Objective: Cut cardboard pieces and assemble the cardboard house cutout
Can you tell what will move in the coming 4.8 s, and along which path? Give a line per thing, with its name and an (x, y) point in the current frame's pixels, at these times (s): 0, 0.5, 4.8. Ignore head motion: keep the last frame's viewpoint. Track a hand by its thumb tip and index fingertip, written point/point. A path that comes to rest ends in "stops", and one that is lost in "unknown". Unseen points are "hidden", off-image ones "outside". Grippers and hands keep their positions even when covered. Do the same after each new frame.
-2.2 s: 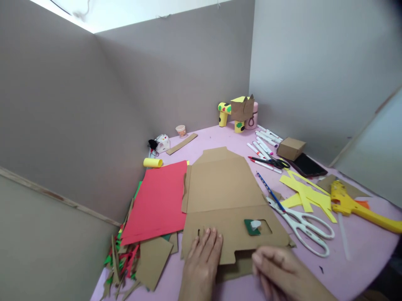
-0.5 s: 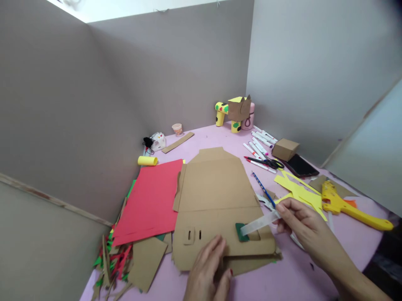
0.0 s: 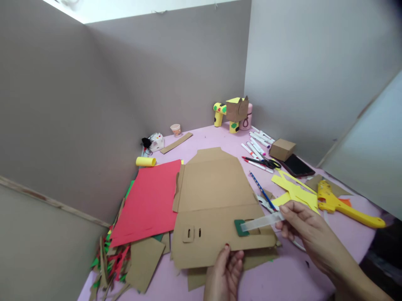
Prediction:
large flattened brown cardboard box: (215, 203) (217, 204) (248, 203)
left hand: (228, 246)/(227, 245) (244, 262)/(243, 252) (255, 240)/(247, 240)
right hand: (280, 207)/(283, 218) (262, 221)/(270, 236) outside

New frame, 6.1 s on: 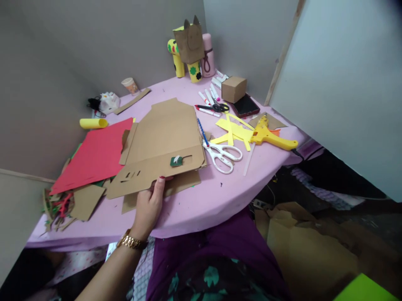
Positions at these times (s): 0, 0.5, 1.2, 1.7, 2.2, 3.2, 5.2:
large flattened brown cardboard box: (163, 149) (160, 149) (150, 156) (150, 156) (150, 156) (150, 156) (148, 173)
translucent plastic handle strip: (177, 160) (177, 160) (177, 160) (177, 160) (177, 160) (173, 170) (175, 186)
lime green shoebox: hidden hidden (332, 247) (306, 238) hidden hidden hidden
left hand: (163, 178)/(171, 177) (160, 179)/(166, 177) (171, 206)/(175, 193) (169, 211)/(174, 203) (169, 215)/(174, 201) (156, 203)/(163, 204) (176, 207)/(178, 203)

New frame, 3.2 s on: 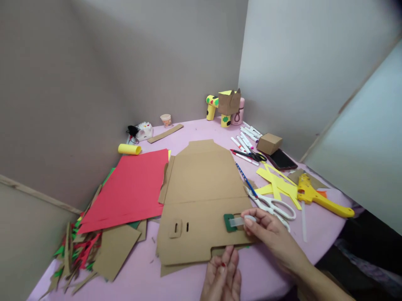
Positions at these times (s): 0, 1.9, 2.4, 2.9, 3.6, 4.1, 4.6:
large flattened brown cardboard box: (204, 197) (199, 215) (193, 220) (181, 218) (155, 213) (191, 230) (185, 232)
translucent plastic handle strip: (241, 221) (250, 244) hidden hidden (219, 259) hidden hidden
left hand: (221, 262)/(221, 262) (241, 271)/(237, 263) (238, 265)/(232, 259) unknown
right hand: (245, 218)/(242, 219) (248, 243)/(252, 256) (244, 242)/(255, 253) (239, 256)/(237, 244) (253, 247)/(252, 253) (312, 273)/(288, 254) (241, 272)/(236, 277)

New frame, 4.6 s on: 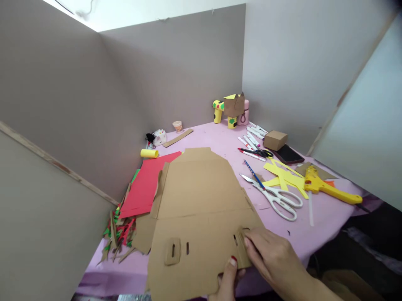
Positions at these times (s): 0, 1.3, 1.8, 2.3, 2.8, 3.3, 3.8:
large flattened brown cardboard box: (201, 215) (210, 219) (207, 219) (198, 205) (218, 174) (212, 174) (198, 176)
left hand: (233, 255)/(224, 256) (198, 272)/(182, 264) (195, 264)/(192, 248) (217, 245)/(201, 233) (234, 217)/(209, 197) (223, 214)/(207, 200) (219, 216)/(206, 206)
right hand: (248, 241)/(245, 247) (255, 238)/(248, 214) (259, 237)/(253, 225) (253, 240)/(254, 238) (256, 239)/(256, 242) (252, 238)/(249, 248) (244, 229)/(239, 238)

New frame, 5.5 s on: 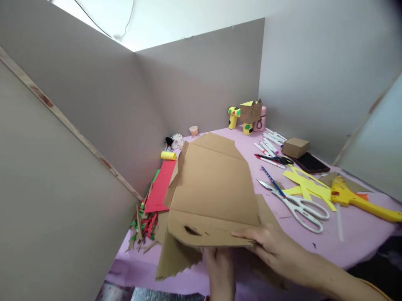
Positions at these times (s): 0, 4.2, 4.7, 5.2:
large flattened brown cardboard box: (212, 194) (232, 210) (220, 195) (210, 182)
right hand: (249, 242)/(230, 242) (308, 193)/(297, 186) unknown

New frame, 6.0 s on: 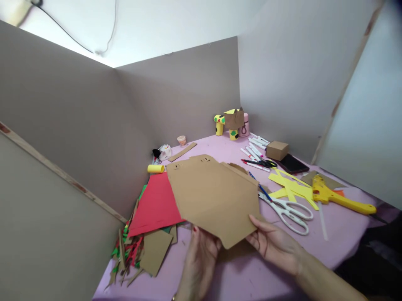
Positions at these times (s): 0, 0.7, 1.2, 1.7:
large flattened brown cardboard box: (212, 196) (217, 216) (207, 229) (208, 228)
left hand: (198, 222)/(203, 214) (204, 266)/(193, 239) unknown
right hand: (246, 216)/(244, 211) (260, 194)/(251, 194) (248, 225)/(244, 215) (280, 213)/(278, 201)

